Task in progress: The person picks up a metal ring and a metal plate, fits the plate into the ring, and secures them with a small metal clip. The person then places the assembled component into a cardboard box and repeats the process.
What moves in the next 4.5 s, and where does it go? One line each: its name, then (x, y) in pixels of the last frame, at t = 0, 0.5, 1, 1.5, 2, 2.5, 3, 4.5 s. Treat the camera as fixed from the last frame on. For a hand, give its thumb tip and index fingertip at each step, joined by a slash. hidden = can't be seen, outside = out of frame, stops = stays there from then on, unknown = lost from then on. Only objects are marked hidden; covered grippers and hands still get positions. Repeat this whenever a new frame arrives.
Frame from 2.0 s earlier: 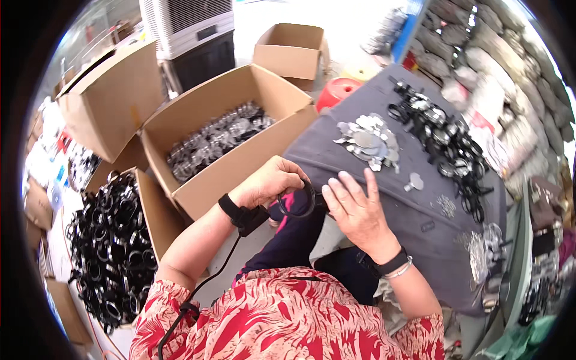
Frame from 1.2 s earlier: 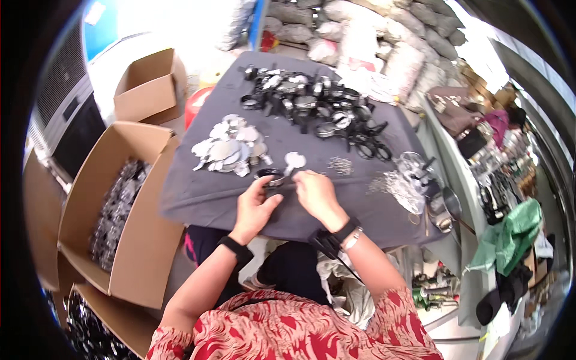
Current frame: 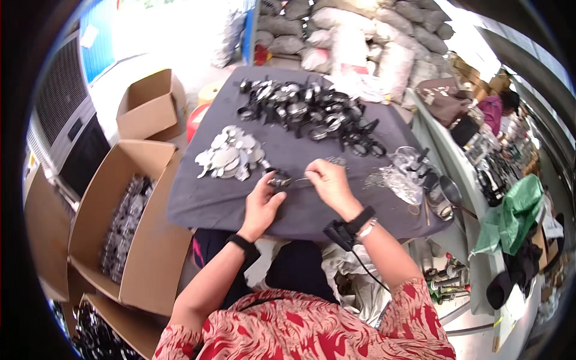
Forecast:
black and steel ring with handle: (278, 178) (283, 184) (280, 187) (281, 183) (280, 183) (279, 184) (279, 183) (268, 185)
round metal plate with tab: (300, 180) (287, 174) (276, 179) (281, 179) (279, 179) (277, 180) (278, 179) hidden
left hand: (280, 196)/(271, 175) (287, 198)/(272, 173) (286, 195)/(282, 179) (278, 191)/(281, 186) (279, 189)/(281, 184) (279, 189)/(281, 184) (279, 189)/(280, 184) (265, 191)/(270, 184)
right hand: (304, 175)/(306, 174) (297, 179)/(298, 176) (286, 187)/(287, 185) (321, 169)/(321, 164) (318, 169)/(320, 167) (311, 171)/(312, 170) (309, 172)/(315, 172) (274, 188)/(277, 188)

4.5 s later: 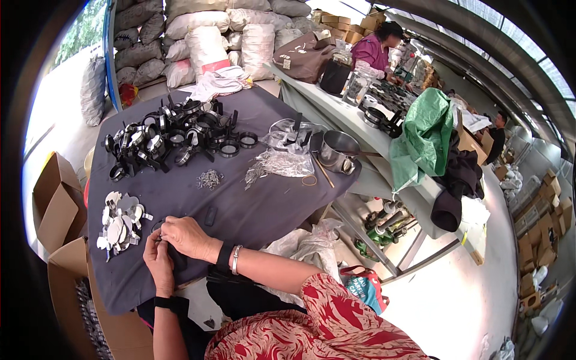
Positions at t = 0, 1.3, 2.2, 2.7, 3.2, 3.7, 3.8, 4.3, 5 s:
black and steel ring with handle: (162, 234) (164, 233) (169, 226) stops
thin metal pin: hidden hidden hidden hidden (264, 180) (199, 213) (186, 222) (176, 227) (174, 227)
left hand: (163, 241)/(164, 232) (165, 238)/(166, 230) (169, 237)/(169, 231) (166, 237)/(166, 232) (171, 232)/(170, 226) stops
right hand: (165, 236)/(168, 234) (169, 231)/(167, 222) (292, 193)/(292, 191) (265, 186)/(267, 185) (264, 181)/(263, 179) (203, 212)/(200, 211) (192, 222)/(187, 220) (182, 228)/(177, 227) (178, 228)/(175, 222)

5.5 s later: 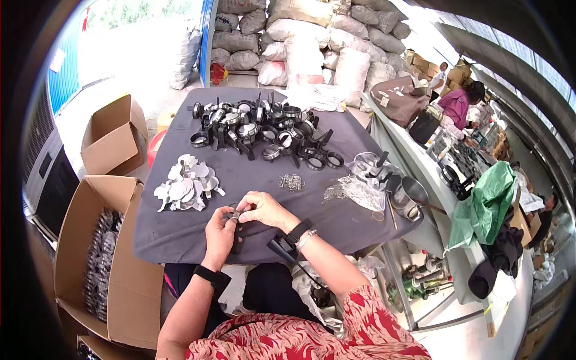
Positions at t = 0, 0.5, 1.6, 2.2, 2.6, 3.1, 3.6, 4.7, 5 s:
black and steel ring with handle: (234, 215) (229, 213) (246, 218) (242, 221) (244, 219) (244, 136) hidden hidden hidden
round metal plate with tab: hidden hidden (247, 215) (241, 215) (241, 178) (245, 131) hidden hidden hidden
flat black rectangular tool: hidden hidden (263, 212) (241, 221) (258, 215) (276, 208) (273, 208) hidden hidden
left hand: (234, 217)/(232, 212) (227, 215)/(224, 218) (236, 219)/(233, 222) (240, 230)/(232, 224) (238, 224)/(227, 220) (243, 139)/(239, 141) (87, 208)/(91, 208) unknown
right hand: (241, 220)/(240, 212) (233, 216)/(238, 210) (266, 215)/(266, 208) (244, 224)/(244, 217) (237, 217)/(238, 212) (274, 207)/(281, 209) (278, 208)/(280, 205) (293, 205)/(301, 200) (255, 213)/(255, 209)

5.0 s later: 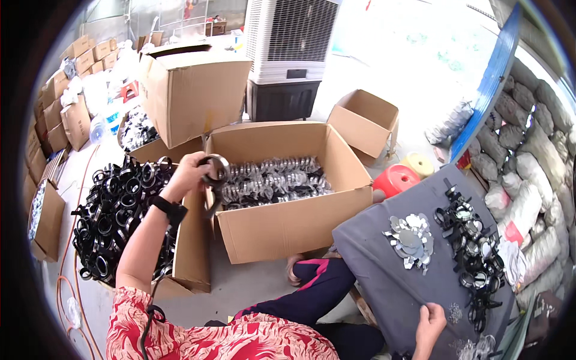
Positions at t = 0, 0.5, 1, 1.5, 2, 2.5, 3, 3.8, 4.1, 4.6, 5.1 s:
black and steel ring with handle: (214, 170) (408, 270) (420, 293) (408, 293) (414, 291) (422, 292) (420, 291) (415, 287) (419, 290) stops
round metal plate with tab: hidden hidden hidden hidden (433, 263) (432, 306) (427, 287) (421, 284) (424, 286) stops
left hand: (216, 168)/(217, 170) (411, 267)/(409, 274) (411, 301)/(423, 285) (403, 300)/(410, 289) (405, 299)/(414, 287) (415, 301)/(423, 284) (411, 304)/(423, 276) (407, 299)/(417, 288) (413, 294)/(419, 292) stops
right hand: (425, 306)/(427, 304) (405, 303)/(395, 300) (407, 309)/(405, 310) (414, 268)/(422, 266) (434, 266)/(440, 266) (421, 319)/(422, 319) (431, 299)/(435, 298) (411, 299)/(416, 295) (418, 301)/(422, 298) (451, 309)/(452, 307) (430, 273)/(433, 270)

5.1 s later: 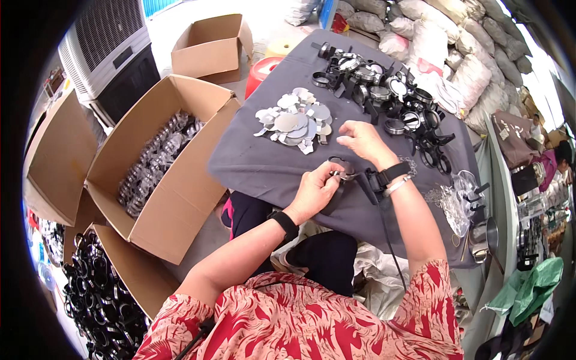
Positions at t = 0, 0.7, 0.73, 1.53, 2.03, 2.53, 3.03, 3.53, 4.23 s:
black and steel ring with handle: (340, 169) (338, 168) (338, 168) (337, 168) (337, 168) (337, 170) (334, 168) (335, 167) (329, 163)
small metal spring clip: hidden hidden hidden (399, 167) (362, 177) (340, 174) (338, 173) hidden hidden
left hand: (334, 176)/(337, 170) (332, 175)/(336, 170) (332, 175)/(336, 170) (332, 175)/(336, 170) (333, 174)/(337, 169) (336, 174)/(341, 167) (331, 177)/(335, 170) (329, 175)/(332, 168) (318, 168)/(324, 164)
right hand: (339, 141)/(342, 135) (401, 149)/(403, 148) (400, 146)/(402, 146) (401, 165)/(404, 165) (368, 174)/(369, 173) (345, 178)/(346, 175) (343, 177)/(347, 178) (427, 213)/(427, 211) (417, 202)/(420, 200)

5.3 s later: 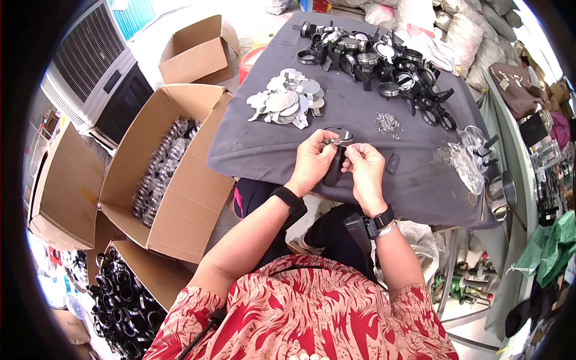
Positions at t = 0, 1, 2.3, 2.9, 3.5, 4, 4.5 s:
black and steel ring with handle: (338, 139) (348, 145) (340, 143) (347, 153) (345, 152) (336, 155) (345, 144)
round metal plate with tab: (339, 134) hidden (342, 140) (349, 151) hidden hidden (346, 140)
flat black rectangular tool: (392, 164) hidden hidden (393, 175) (330, 156) (356, 151) (376, 148)
left hand: (334, 144)/(336, 140) (343, 147)/(345, 140) (327, 142)/(322, 142) (334, 148)/(328, 148) (332, 149)/(329, 150) (333, 162)/(321, 156) (334, 140)/(331, 149)
right hand: (349, 146)/(347, 149) (355, 145)/(357, 149) (386, 159)/(396, 150) (392, 166)/(399, 156) (346, 152)/(347, 146) (336, 150)/(338, 143) (378, 153)/(381, 155)

